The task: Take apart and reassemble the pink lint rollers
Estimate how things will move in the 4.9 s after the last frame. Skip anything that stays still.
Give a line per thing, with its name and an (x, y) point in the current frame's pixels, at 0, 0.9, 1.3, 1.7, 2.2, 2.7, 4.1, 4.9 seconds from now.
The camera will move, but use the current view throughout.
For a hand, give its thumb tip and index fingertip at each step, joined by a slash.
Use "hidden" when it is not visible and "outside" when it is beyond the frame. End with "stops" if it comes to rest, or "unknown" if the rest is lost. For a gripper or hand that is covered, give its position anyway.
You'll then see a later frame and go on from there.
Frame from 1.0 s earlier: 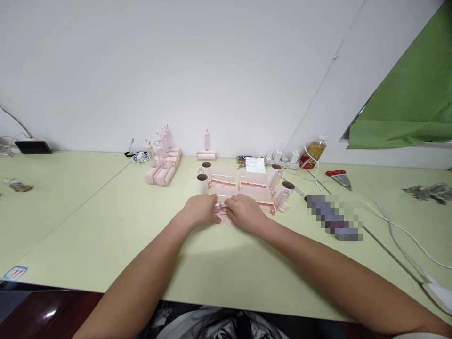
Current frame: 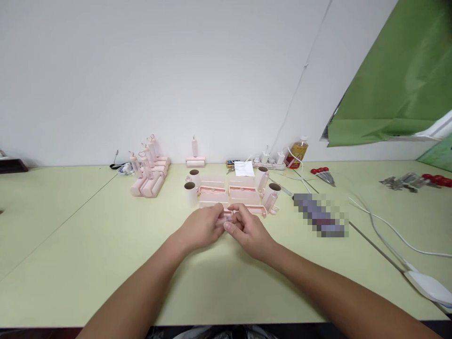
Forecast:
translucent pink roller handle: (226, 218) (255, 224) (254, 210) (244, 219) (235, 228) hidden (190, 205) (190, 205)
pink handle cap with loop: hidden (224, 225) (206, 213) (216, 235) (217, 237) (217, 239) hidden (180, 212)
left hand: (221, 226)/(219, 224) (243, 228)/(228, 230) (212, 215)/(207, 216) (217, 247)/(217, 242) (239, 235)/(239, 225) (187, 192)/(176, 195) (178, 220)/(170, 216) (180, 217)/(167, 210)
right hand: (224, 226)/(225, 215) (249, 221)/(244, 221) (245, 208)/(249, 206) (232, 223)/(237, 226) (225, 237)/(232, 238) (225, 237)/(224, 230) (227, 237)/(226, 237) (279, 182)/(276, 180)

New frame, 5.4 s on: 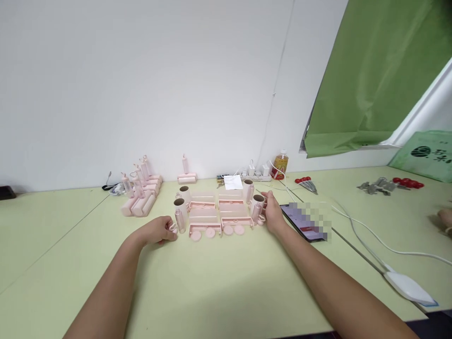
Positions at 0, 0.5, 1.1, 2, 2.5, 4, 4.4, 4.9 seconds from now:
white lint roll: (181, 209) (181, 209) (181, 209) (180, 211) (180, 210) (151, 194) (190, 227) (207, 239)
round pink end cap: (210, 234) (210, 234) (210, 234) (210, 234) (210, 234) (210, 234) (210, 234) (218, 241)
left hand: (174, 239)/(167, 230) (177, 236)/(167, 229) (170, 218)/(170, 214) (177, 210)/(178, 204) (176, 210)/(177, 204) (137, 191)/(136, 197) (197, 220)/(190, 202) (216, 248)/(216, 231)

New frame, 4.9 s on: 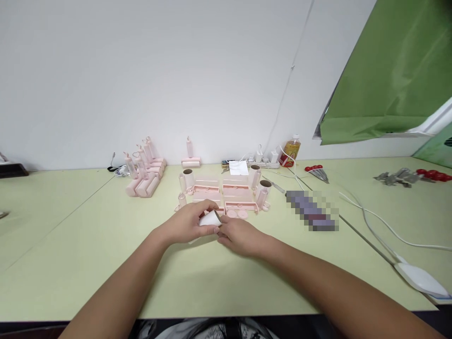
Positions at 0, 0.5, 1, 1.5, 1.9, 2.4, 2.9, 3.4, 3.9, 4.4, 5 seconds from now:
white lint roll: (209, 220) (212, 219) (217, 219) (217, 218) (217, 218) (215, 220) (215, 221) (216, 220) (215, 231) (237, 217) (240, 208)
round pink end cap: (221, 223) (229, 230) (228, 207) (225, 209) (224, 211) (222, 206) (221, 207) (223, 206) (223, 212) hidden hidden
left hand: (219, 229)/(219, 213) (221, 221)/(218, 206) (227, 228)/(219, 213) (226, 227)/(219, 212) (226, 228)/(220, 212) (224, 221)/(215, 200) (223, 221)/(214, 198) (223, 221)/(215, 199) (227, 223)/(220, 202) (201, 218)/(198, 224) (213, 229)/(207, 234)
right hand: (221, 238)/(221, 240) (228, 236)/(230, 234) (228, 215)/(235, 217) (226, 217)/(232, 217) (225, 219)/(231, 219) (229, 216)/(230, 203) (233, 218)/(237, 197) (231, 219)/(231, 202) (223, 230)/(216, 209) (240, 208)/(240, 201) (246, 201)/(247, 195)

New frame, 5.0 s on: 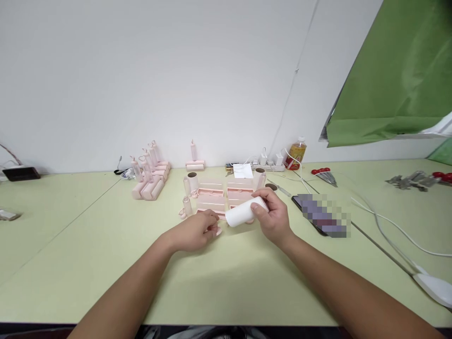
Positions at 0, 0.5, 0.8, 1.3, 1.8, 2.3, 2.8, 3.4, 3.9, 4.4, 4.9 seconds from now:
white lint roll: (246, 212) (243, 215) (238, 221) (234, 211) (231, 218) (232, 219) (231, 219) (230, 220) (231, 219) (242, 204) (236, 223)
round pink end cap: (218, 231) (216, 234) (214, 234) (209, 211) (207, 214) (210, 218) (211, 219) (210, 221) (212, 221) (226, 199) hidden
left hand: (218, 233)/(213, 238) (216, 237)/(213, 238) (213, 239)/(212, 240) (207, 206)/(203, 205) (221, 221)/(207, 207) (224, 229)/(222, 207) (227, 232)/(225, 209) (229, 234)/(227, 211) (229, 234)/(225, 205) (228, 223)/(222, 193) (216, 222)/(229, 198)
right hand: (252, 205)/(252, 198) (248, 207)/(248, 201) (240, 214)/(240, 207) (243, 208)/(247, 205) (241, 219)/(244, 215) (241, 214)/(243, 213) (240, 214)/(241, 213) (238, 216)/(234, 215) (237, 214)/(234, 212) (251, 199)/(248, 198) (234, 232)/(229, 195)

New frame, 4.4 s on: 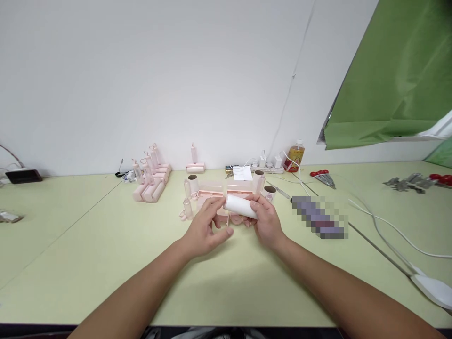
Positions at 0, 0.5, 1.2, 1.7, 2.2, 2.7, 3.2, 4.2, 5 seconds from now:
pink lint roller frame: (214, 218) (214, 223) (214, 228) (210, 231) (221, 233) (220, 234) (226, 239) (224, 242) (225, 244)
white lint roll: (242, 206) (236, 225) (241, 217) (241, 215) (232, 226) (229, 226) (232, 226) (231, 234) (231, 236)
left hand: (227, 225)/(222, 196) (216, 224)/(228, 200) (211, 236)/(210, 237) (216, 218)/(217, 207) (218, 206)/(218, 208) (219, 208)/(221, 208) (221, 213)/(224, 217) (212, 210)/(225, 219) (214, 212)/(221, 224)
right hand: (250, 201)/(248, 200) (234, 234)/(229, 197) (237, 219)/(235, 195) (237, 214)/(238, 196) (228, 219)/(231, 204) (225, 235)/(228, 203) (230, 238)/(224, 206) (236, 252)/(218, 210) (230, 251)/(219, 211)

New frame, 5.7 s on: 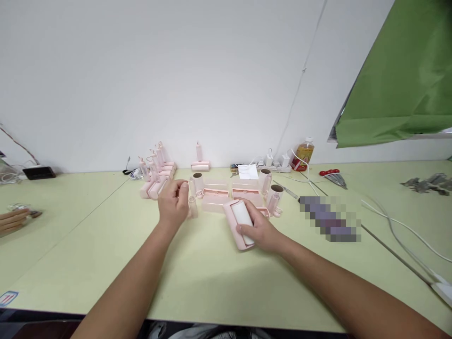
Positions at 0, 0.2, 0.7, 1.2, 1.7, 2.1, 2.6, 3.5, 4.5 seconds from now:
pink lint roller frame: (234, 227) (241, 215) (246, 212) (243, 216) (239, 218) (237, 221) (238, 215) (273, 211) (287, 219)
white lint roll: (244, 223) (252, 213) (257, 211) (253, 214) (249, 215) (245, 218) (246, 203) (286, 206) (301, 214)
translucent pink roller handle: (193, 206) (193, 206) (220, 215) (228, 218) (225, 219) (224, 224) (228, 217) (248, 211) (258, 224)
pink handle cap with loop: (188, 213) (188, 213) (188, 213) (188, 213) (188, 213) (188, 213) (188, 213) (194, 206) (235, 229)
left hand: (187, 185)/(190, 188) (195, 195)/(190, 196) (226, 214)/(225, 219) (231, 218)/(230, 225) (231, 223)/(226, 224) (232, 226)/(227, 225) (230, 214)/(220, 219) (206, 210)/(199, 213) (238, 229)/(230, 246)
right hand: (237, 226)/(234, 201) (244, 212)/(241, 197) (249, 209)/(244, 195) (247, 215)/(243, 200) (241, 216)/(239, 199) (239, 220)/(237, 201) (249, 210)/(237, 212) (252, 205)/(244, 205) (246, 221)/(242, 223)

